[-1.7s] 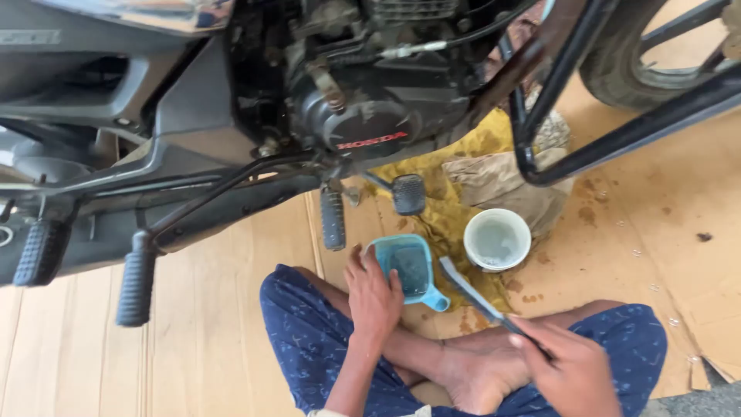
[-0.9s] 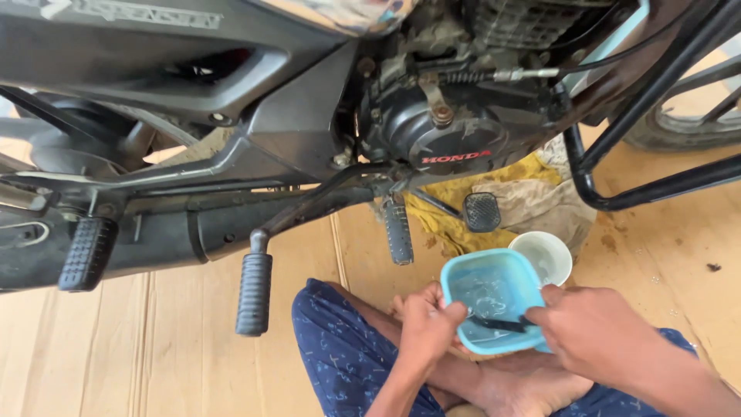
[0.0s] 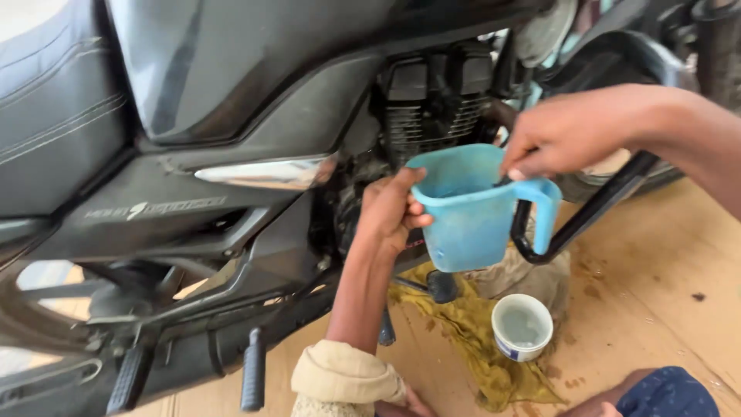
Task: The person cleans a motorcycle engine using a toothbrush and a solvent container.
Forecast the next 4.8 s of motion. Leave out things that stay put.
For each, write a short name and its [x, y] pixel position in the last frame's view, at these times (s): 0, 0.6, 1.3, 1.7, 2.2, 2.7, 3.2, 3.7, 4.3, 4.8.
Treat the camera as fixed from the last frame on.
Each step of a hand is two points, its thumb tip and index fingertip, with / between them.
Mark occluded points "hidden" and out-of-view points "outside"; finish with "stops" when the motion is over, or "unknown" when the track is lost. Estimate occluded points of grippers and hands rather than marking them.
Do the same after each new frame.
light blue plastic mug: [469, 205] [473, 199] [479, 197] [478, 197] [471, 198] [470, 194] [463, 188] [395, 216] [442, 207] [448, 203]
black-handled cleaning toothbrush: [505, 178] [520, 129] [524, 77] [524, 164] [514, 135] [509, 172] [484, 115] [485, 124] [485, 136] [483, 172]
left hand: [419, 169]/[420, 185] [419, 161]/[421, 178] [428, 159]/[430, 176] [428, 165]/[427, 185] [421, 161]/[422, 180] [426, 165]/[426, 180] [406, 158]/[410, 174] [359, 183]/[351, 200] [392, 173]/[393, 187] [400, 169]/[402, 185]
right hand: [519, 179]/[510, 175] [551, 130]/[548, 115] [542, 85]/[540, 82] [545, 150]/[537, 140] [542, 118]/[539, 119] [536, 163]/[528, 153] [513, 107]/[506, 97] [456, 190]/[449, 182] [510, 125]/[508, 114] [498, 165]/[491, 161]

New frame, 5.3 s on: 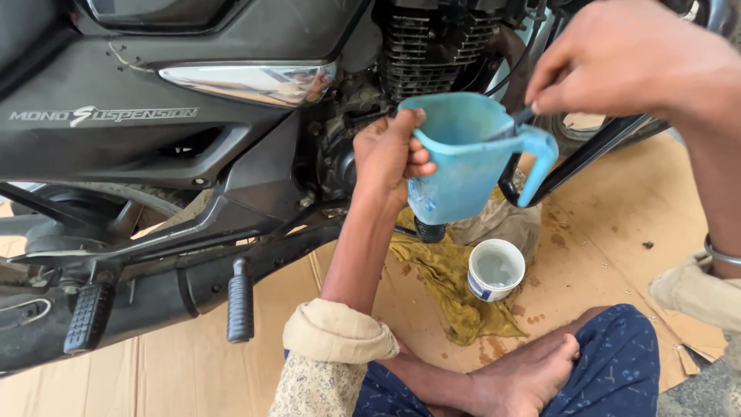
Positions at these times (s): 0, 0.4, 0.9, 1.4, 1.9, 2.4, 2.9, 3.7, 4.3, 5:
light blue plastic mug: [456, 155] [449, 155] [449, 166] [444, 187] [449, 212] [452, 201] [472, 286] [405, 304] [408, 307] [412, 313]
black-handled cleaning toothbrush: [516, 120] [504, 86] [505, 148] [506, 52] [523, 141] [492, 187] [518, 160] [484, 327] [451, 314] [423, 318]
left hand: [416, 110]/[413, 130] [395, 120]/[398, 139] [411, 133]/[407, 151] [402, 168]/[403, 181] [406, 198]/[399, 213] [407, 181]/[403, 199] [429, 285]/[420, 300] [395, 322]/[395, 326] [420, 331]/[412, 330] [423, 340]/[429, 346]
right hand: [545, 97]/[541, 86] [542, 73]/[532, 67] [515, 139]/[514, 129] [535, 53]/[532, 41] [573, 144]/[566, 125] [512, 179]/[506, 177] [553, 168]/[550, 150] [509, 342]/[505, 330] [462, 324]/[468, 313] [436, 324]/[432, 315]

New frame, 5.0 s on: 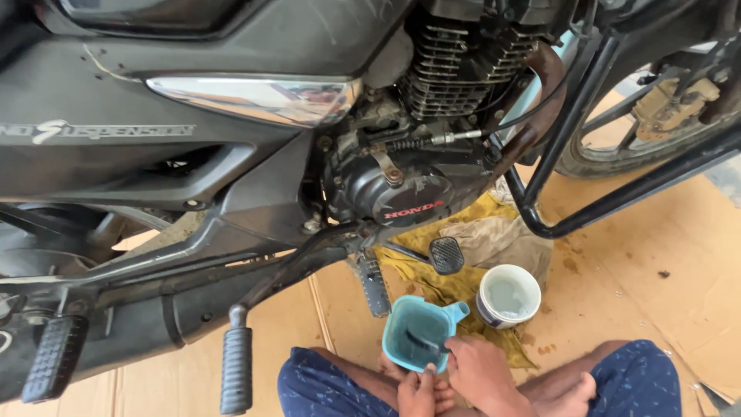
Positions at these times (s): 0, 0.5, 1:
black-handled cleaning toothbrush: [435, 347] [471, 335] [530, 298]
right hand: [449, 355]/[445, 345] [495, 352]/[493, 337] [545, 301]/[543, 294]

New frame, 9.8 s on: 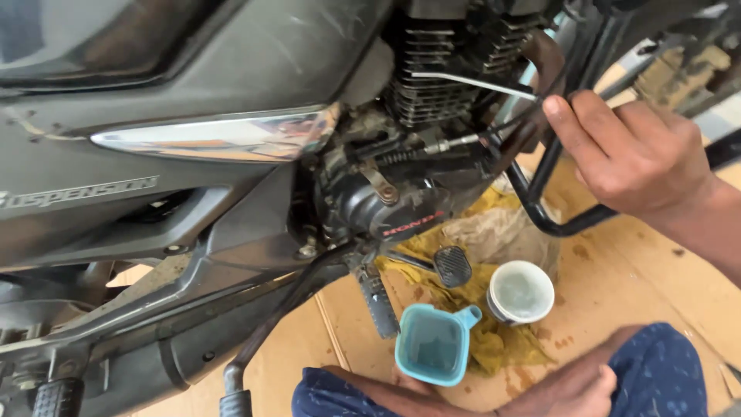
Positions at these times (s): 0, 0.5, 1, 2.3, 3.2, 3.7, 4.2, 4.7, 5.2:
black-handled cleaning toothbrush: [521, 94] [509, 108] [485, 103] [501, 135] [481, 139] [487, 118] [572, 154] [512, 135] [499, 89]
right hand: [575, 114]/[549, 90] [545, 145]/[529, 116] [527, 156]/[531, 118] [546, 173]/[529, 129] [518, 184]/[496, 139] [521, 163]/[496, 114] [612, 201]/[595, 169] [541, 188]/[540, 146] [493, 150]/[485, 104]

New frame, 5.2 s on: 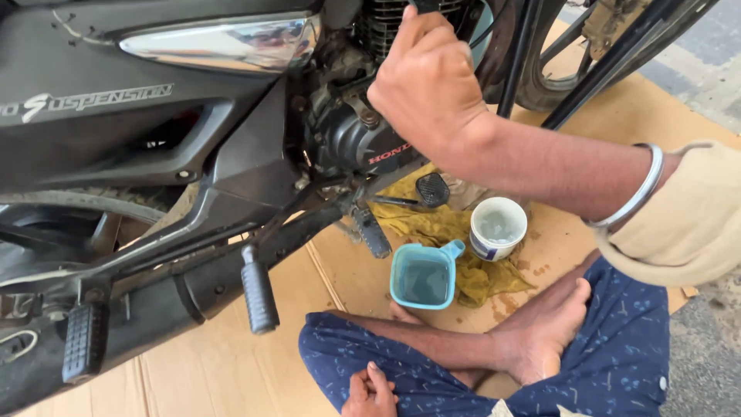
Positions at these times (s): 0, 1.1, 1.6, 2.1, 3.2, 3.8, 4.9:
black-handled cleaning toothbrush: [421, 6] [443, 33] [424, 61] hidden hidden [465, 35] [462, 51]
right hand: [426, 52]/[414, 17] [463, 50]/[449, 27] [473, 74]/[442, 50] [492, 67]/[464, 37] [406, 84]/[417, 73] [500, 69]/[477, 44] [473, 92]/[479, 63]

